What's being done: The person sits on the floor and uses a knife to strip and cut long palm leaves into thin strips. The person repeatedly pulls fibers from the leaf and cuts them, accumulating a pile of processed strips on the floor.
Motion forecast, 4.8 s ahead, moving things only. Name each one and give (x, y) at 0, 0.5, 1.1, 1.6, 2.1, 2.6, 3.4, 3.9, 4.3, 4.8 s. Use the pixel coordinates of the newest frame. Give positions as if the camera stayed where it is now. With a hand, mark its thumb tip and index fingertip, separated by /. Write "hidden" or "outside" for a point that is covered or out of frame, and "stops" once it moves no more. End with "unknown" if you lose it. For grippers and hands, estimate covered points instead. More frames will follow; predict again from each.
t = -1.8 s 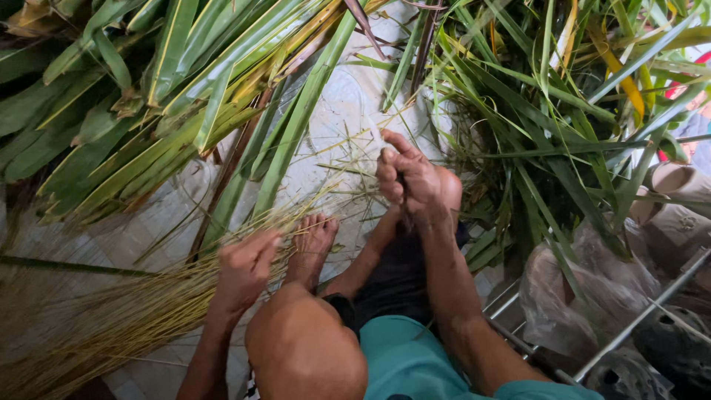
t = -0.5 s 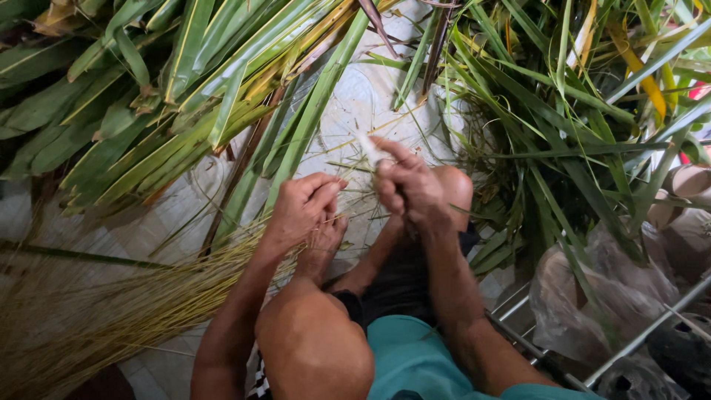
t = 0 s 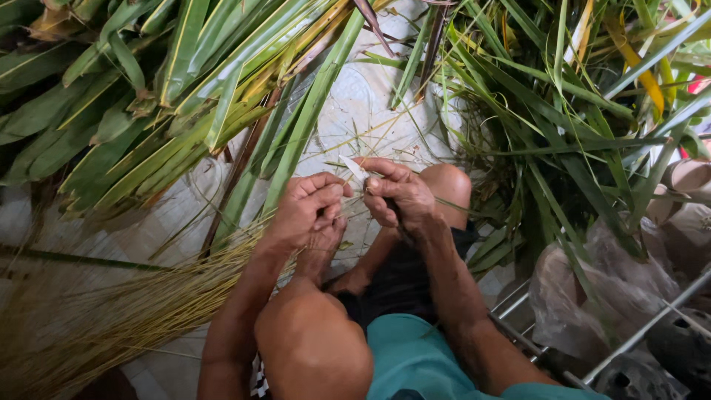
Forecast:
small knife with dark handle: (370, 183) (392, 166) (387, 162) (366, 192) (392, 175) (454, 132) (427, 141) (398, 159) (350, 189) (347, 202)
thin yellow palm midrib: (355, 189) (355, 190) (354, 192) (360, 191) (360, 191) (333, 208) (350, 206) (340, 188) (341, 192) (336, 199)
left hand: (339, 192)/(347, 191) (321, 218)/(326, 227) (319, 207)/(330, 204) (348, 186)/(354, 182) (331, 215)/(339, 217) (274, 246)/(283, 245) (315, 221)/(324, 217) (311, 200)/(316, 204) (336, 184)/(343, 190) (329, 194)/(332, 203)
right hand: (371, 184)/(360, 162) (392, 170)/(385, 146) (388, 162)/(384, 138) (370, 194)/(358, 172) (395, 179)/(383, 158) (461, 117)/(460, 97) (406, 126)/(410, 135) (393, 157)/(391, 145) (350, 188)/(340, 168) (350, 200)/(336, 183)

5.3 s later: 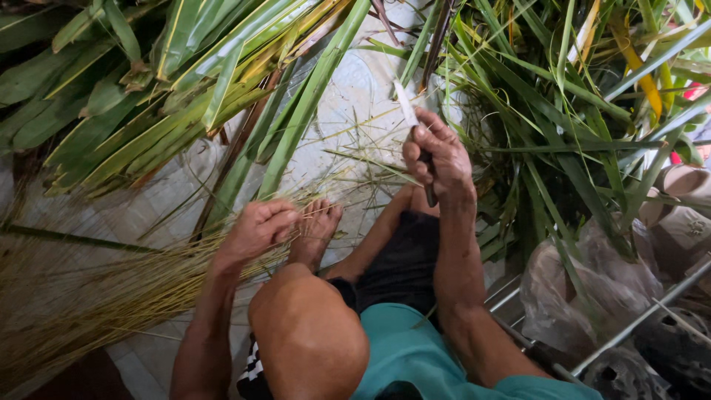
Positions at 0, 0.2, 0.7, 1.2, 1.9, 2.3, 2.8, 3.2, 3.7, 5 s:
small knife with dark handle: (418, 133) (441, 122) (377, 167) (355, 187) (385, 151) (423, 121) (466, 118) (396, 94) (418, 89) (345, 179)
thin yellow palm midrib: (339, 178) (316, 189) (328, 202) (333, 195) (321, 195) (301, 211) (118, 273) (188, 223) hidden hidden
long green palm leaf: (419, 49) (419, 49) (419, 49) (419, 49) (419, 49) (419, 49) (419, 49) (419, 49) (443, 37) (351, 71)
left hand: (295, 215)/(300, 224) (255, 225)/(261, 231) (286, 199)/(294, 202) (309, 206)/(314, 210) (272, 230)/(279, 234) (236, 249)/(244, 248) (15, 295)/(21, 283) (137, 250)/(140, 257) (203, 261)/(206, 275) (315, 137)/(322, 149)
right hand: (420, 130)/(418, 112) (446, 117)/(445, 98) (380, 172)/(371, 142) (354, 187)/(343, 172) (386, 150)/(382, 133) (428, 121)/(426, 101) (471, 109)/(458, 110) (385, 106)/(392, 109) (418, 94)/(421, 95) (338, 168)/(335, 176)

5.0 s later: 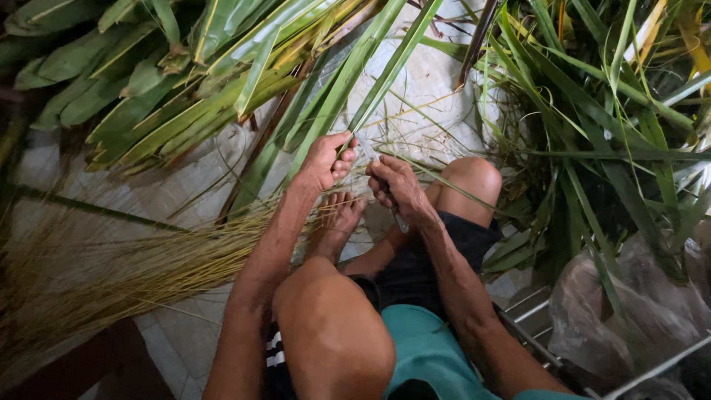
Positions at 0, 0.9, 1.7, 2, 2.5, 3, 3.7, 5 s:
small knife with dark handle: (380, 176) (379, 162) (381, 180) (380, 180) (381, 178) (374, 179) (424, 136) (636, 142)
long green palm leaf: (394, 64) (424, 80) (383, 75) (382, 75) (383, 74) (374, 73) (389, 124) (322, 108)
left hand: (351, 131)/(357, 143) (373, 153)/(374, 161) (350, 145)/(347, 148) (349, 147)/(345, 150) (348, 146)/(345, 148) (341, 152)/(340, 156) (313, 200)/(310, 198) (255, 190)/(250, 179)
right hand: (373, 164)/(370, 172) (376, 157)/(373, 165) (376, 173)/(372, 168) (374, 172)/(368, 171) (376, 171)/(373, 166) (367, 172)/(364, 167) (419, 113)/(420, 104) outside/(687, 90)

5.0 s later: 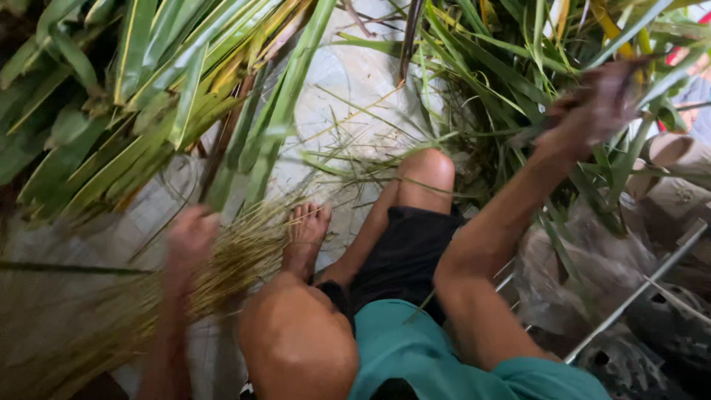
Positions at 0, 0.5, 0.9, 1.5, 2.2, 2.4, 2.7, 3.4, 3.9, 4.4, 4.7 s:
small knife with dark handle: (561, 120) (365, 135) (362, 144) (376, 138) (520, 147) (402, 132) (361, 147) (364, 166) (407, 135) (399, 143) (400, 143)
long green palm leaf: (267, 128) (371, 63) (377, 73) (354, 104) (327, 15) (365, 41) (384, 56) (448, 91) (415, 115) (387, 129) (374, 128)
left hand: (213, 222)/(207, 211) (338, 142)/(333, 137) (347, 122)/(345, 119) (337, 114)/(334, 117) (284, 39)/(289, 48) (329, 112)/(336, 110) (337, 131)/(342, 131) (348, 168)/(346, 165) (321, 195)/(320, 198) (327, 173)/(323, 176) (310, 189)/(309, 177)
right hand: (635, 67)/(596, 66) (340, 128)/(348, 132) (336, 148)/(350, 157) (351, 136)/(360, 147) (533, 122)/(554, 109) (397, 128)/(396, 131) (358, 143)/(357, 115) (366, 165)/(360, 155) (406, 123)/(408, 107) (392, 128)/(393, 110) (396, 123)/(397, 107)

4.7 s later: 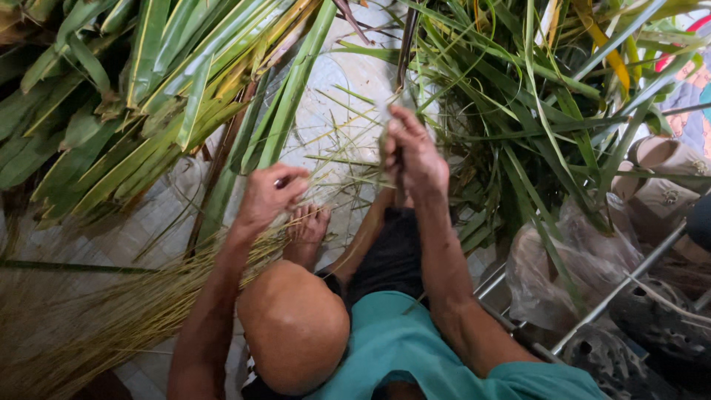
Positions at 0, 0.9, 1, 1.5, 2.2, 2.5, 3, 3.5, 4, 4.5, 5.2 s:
small knife with dark handle: (397, 142) (496, 128) (421, 140) (339, 144) (354, 110) (338, 121) (324, 149) (351, 141) (350, 146) (371, 129) (374, 138)
long green palm leaf: (372, 128) (354, 153) (350, 149) (332, 123) (392, 61) (379, 68) (345, 63) (366, 73) (382, 62) (383, 76) (387, 88)
left hand: (310, 185)/(310, 175) (204, 159)/(202, 158) (217, 107)/(215, 110) (238, 123)/(239, 121) (299, 148)/(306, 156) (316, 138)/(316, 138) (308, 139)/(311, 142) (311, 157)/(309, 164) (318, 139)/(322, 137) (319, 149)/(322, 148) (325, 172)/(328, 163)
right hand: (393, 122)/(394, 108) (511, 101)/(514, 91) (419, 128)/(413, 114) (337, 129)/(334, 115) (354, 106)/(346, 93) (338, 118)/(332, 104) (325, 145)/(315, 124) (349, 134)/(341, 114) (344, 139)/(341, 122) (367, 123)/(366, 105) (364, 125)/(363, 132)

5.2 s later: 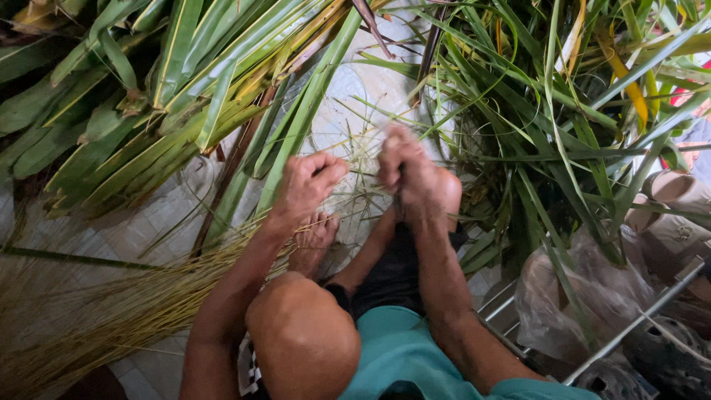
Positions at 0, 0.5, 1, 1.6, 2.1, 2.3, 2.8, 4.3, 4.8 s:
small knife with dark handle: (394, 153) (382, 160) (422, 143) (359, 178) (466, 126) (381, 167) (373, 165) (357, 175) (396, 156)
long green palm leaf: (411, 106) (397, 138) (396, 195) (410, 129) (389, 192) (374, 173) (361, 169) (350, 169) (359, 169)
left hand: (342, 184)/(346, 176) (339, 164)/(342, 169) (340, 185)/(341, 190) (343, 176)/(344, 174) (313, 188)/(318, 191) (336, 166)/(340, 174) (329, 172)/(336, 176) (330, 171)/(334, 170) (326, 204)/(322, 192)
right hand: (385, 140)/(383, 147) (378, 156)/(369, 134) (430, 134)/(425, 123) (358, 177)/(351, 157) (475, 111)/(476, 92) (379, 167)/(369, 141) (371, 162)/(370, 144) (358, 174)/(351, 151) (388, 156)/(387, 134)

